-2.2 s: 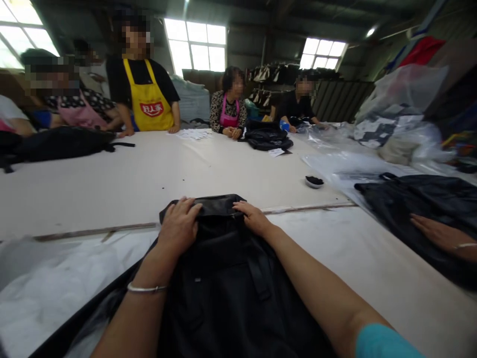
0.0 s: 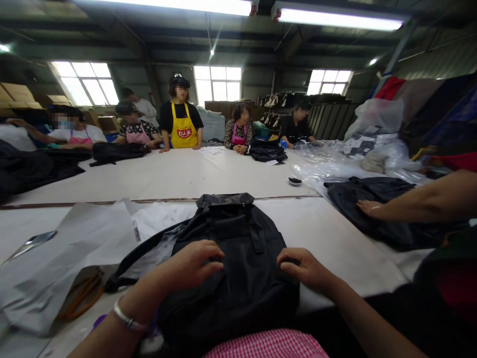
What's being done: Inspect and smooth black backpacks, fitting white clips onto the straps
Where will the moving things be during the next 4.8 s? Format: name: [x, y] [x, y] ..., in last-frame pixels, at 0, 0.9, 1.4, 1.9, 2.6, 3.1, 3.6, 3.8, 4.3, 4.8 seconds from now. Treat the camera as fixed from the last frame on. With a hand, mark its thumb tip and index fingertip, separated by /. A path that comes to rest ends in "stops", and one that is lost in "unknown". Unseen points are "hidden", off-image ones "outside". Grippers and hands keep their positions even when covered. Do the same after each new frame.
black backpack with flat top flap: [227, 264] [237, 260] [237, 254] [232, 237] [224, 244] [168, 201] [112, 158] stops
black backpack with two front pockets: [380, 209] [380, 209] [380, 209] [380, 209] [380, 209] [380, 209] [380, 209] [380, 209] [225, 170] [227, 172]
right hand: [281, 267]/[278, 269] [264, 221]/[263, 218] [264, 221]/[263, 217] [264, 222]/[264, 217] [273, 220]/[269, 221] unknown

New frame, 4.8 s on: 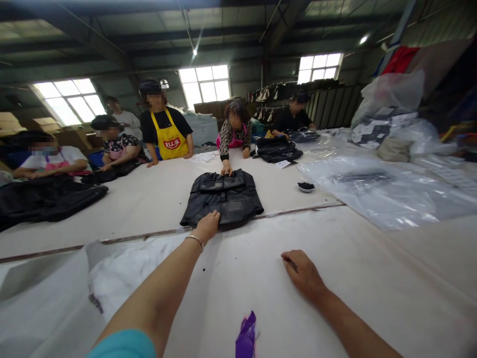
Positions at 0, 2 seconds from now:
black backpack with two front pockets: [222, 198] [236, 162]
left hand: [213, 225]/[221, 216] [153, 257]/[155, 257]

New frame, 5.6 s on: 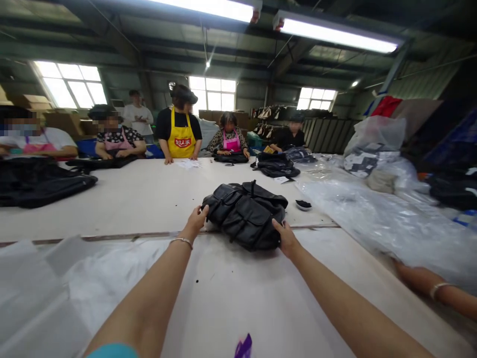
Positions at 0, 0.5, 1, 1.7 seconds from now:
black backpack with two front pockets: [246, 214] [245, 208] outside outside
left hand: [208, 205]/[204, 206] [210, 194]/[203, 189] unknown

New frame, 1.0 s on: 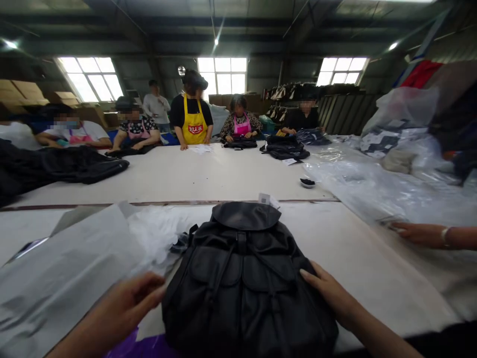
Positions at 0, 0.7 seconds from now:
right hand: [302, 270]/[293, 259] [260, 235]/[251, 220]

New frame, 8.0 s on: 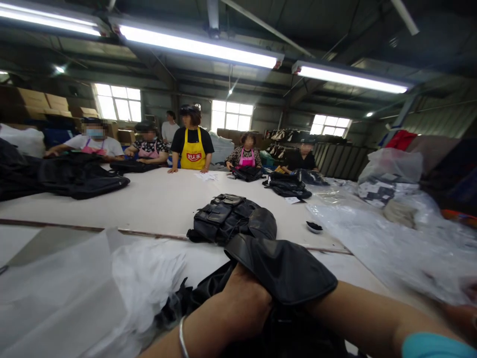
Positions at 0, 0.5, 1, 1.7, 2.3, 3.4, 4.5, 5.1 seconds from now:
black backpack with two front pockets: [272, 323] [276, 326] outside outside outside outside [270, 354] outside

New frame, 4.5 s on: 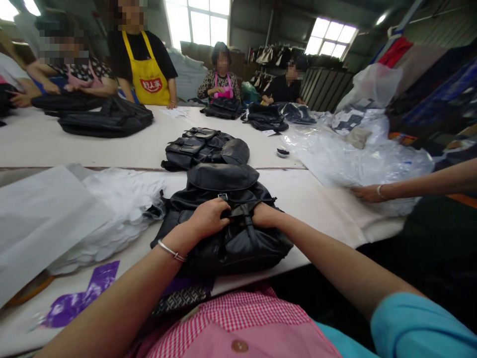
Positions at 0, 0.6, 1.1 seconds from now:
left hand: [228, 219]/[230, 212] [184, 231]/[189, 223] [213, 247]/[212, 225]

